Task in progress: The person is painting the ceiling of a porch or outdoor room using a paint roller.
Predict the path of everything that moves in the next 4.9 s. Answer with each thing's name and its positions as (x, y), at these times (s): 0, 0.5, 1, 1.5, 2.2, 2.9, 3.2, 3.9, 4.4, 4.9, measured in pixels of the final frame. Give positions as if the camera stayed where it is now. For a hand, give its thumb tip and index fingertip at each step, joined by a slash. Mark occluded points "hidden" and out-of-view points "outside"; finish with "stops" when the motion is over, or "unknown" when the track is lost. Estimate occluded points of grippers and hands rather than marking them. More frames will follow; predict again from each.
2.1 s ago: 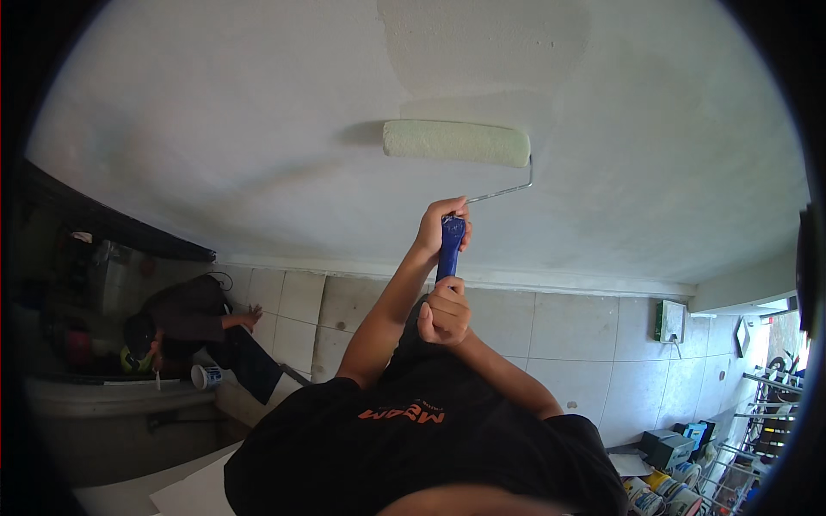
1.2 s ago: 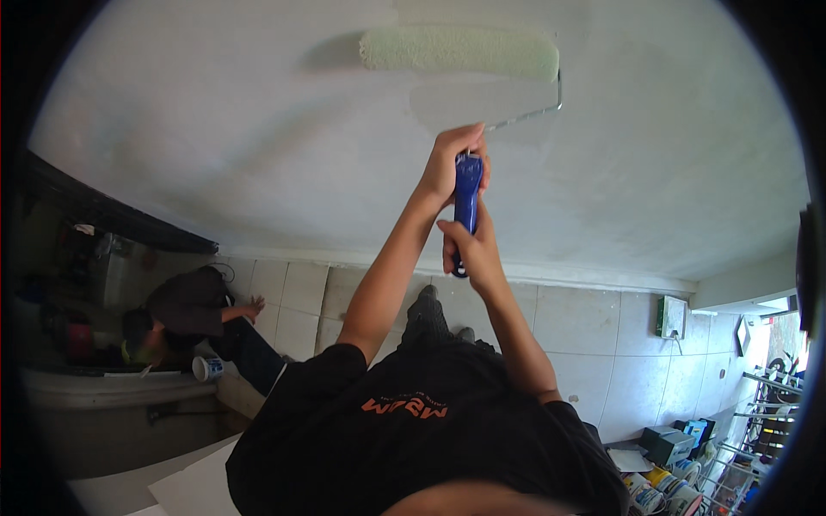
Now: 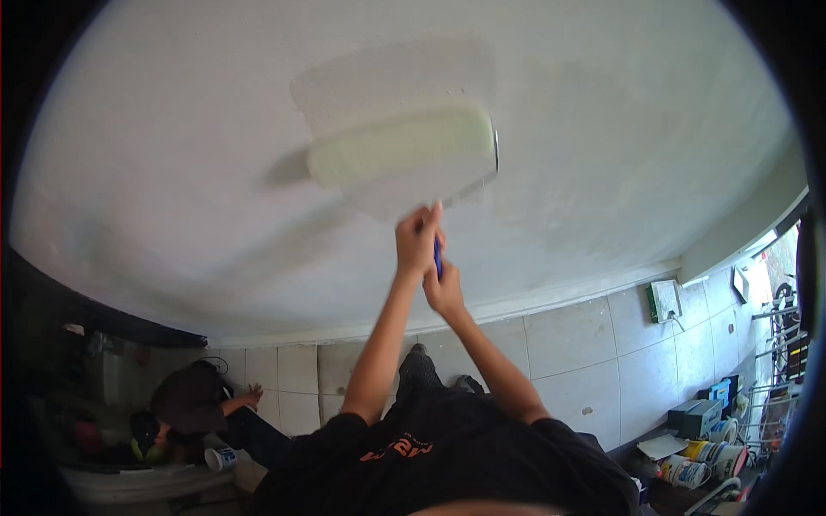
paint roller with blue handle: (403, 144) (428, 197) (405, 62) (443, 194) (688, 293) (680, 319) (678, 314) (677, 321) stops
left hand: (439, 205)/(432, 234) (457, 243)/(449, 267) (459, 129)/(453, 167) (457, 243)/(464, 268) (438, 126)/(439, 94) (430, 118)/(435, 94) (431, 116)/(438, 99) (454, 141)/(452, 120) (446, 140)/(452, 121) (444, 144)/(452, 120)
right hand: (426, 260)/(426, 268) (444, 288)/(444, 303) (451, 198)/(449, 228) (460, 291)/(449, 313) (611, 372)/(587, 370) (610, 386)/(586, 384) (606, 386)/(584, 384) (607, 391)/(583, 390) stops

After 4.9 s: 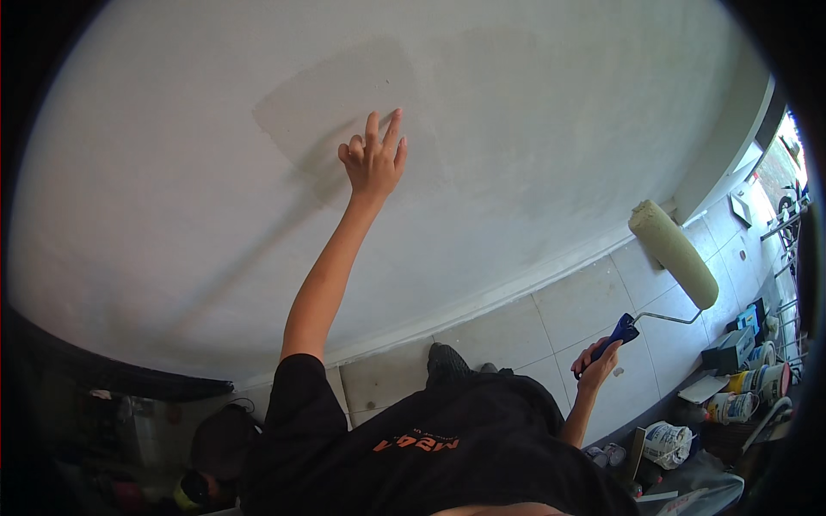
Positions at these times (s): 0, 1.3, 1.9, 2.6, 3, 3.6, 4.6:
paint roller with blue handle: (675, 253) hidden (546, 171) (366, 86) (374, 129) (339, 96) (380, 125)
left hand: (399, 139)/(400, 116) (432, 127)/(426, 130) (413, 285)/(408, 280) (351, 385)/(350, 387) (350, 350)/(360, 356) (358, 363)/(366, 368) (369, 410)/(371, 410)

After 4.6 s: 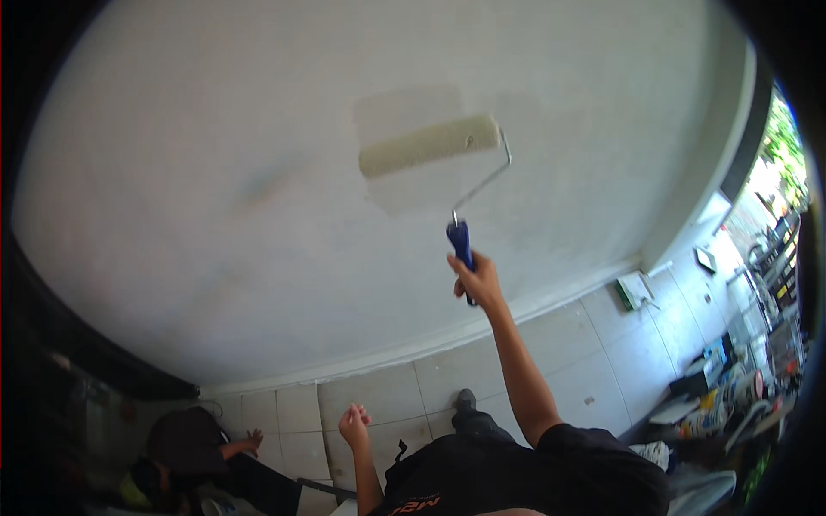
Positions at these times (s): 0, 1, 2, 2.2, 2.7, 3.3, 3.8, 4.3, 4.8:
paint roller with blue handle: (430, 144) (583, 307) (487, 220) (481, 215) (486, 124) (479, 187) (475, 195) (476, 114) (482, 223)
left hand: (359, 405)/(360, 407) (429, 345)/(432, 353) (510, 256)/(516, 270) (500, 244)/(507, 263) (514, 164)/(517, 184) (506, 214)/(514, 227) (500, 226)/(503, 245) (509, 152)/(514, 175) (502, 247)/(506, 266)
right hand: (453, 259)/(458, 270) (567, 384)/(568, 395) (518, 289)/(510, 307) (506, 279)/(500, 297) (514, 208)/(508, 223) (506, 255)/(504, 262) (501, 263)/(498, 279) (511, 195)/(509, 211) (503, 283)/(501, 299)

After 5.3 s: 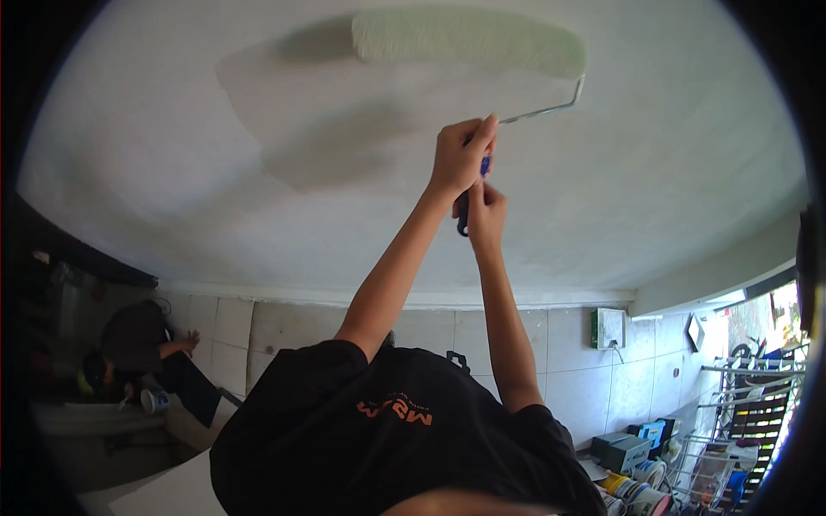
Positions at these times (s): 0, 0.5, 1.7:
paint roller with blue handle: (470, 37) (491, 186) (608, 356)
left hand: (495, 118)/(485, 155) (505, 248)/(496, 269) (607, 372)/(616, 353)
right hand: (472, 174)/(460, 199) (475, 289)/(477, 303) (576, 430)/(577, 434)

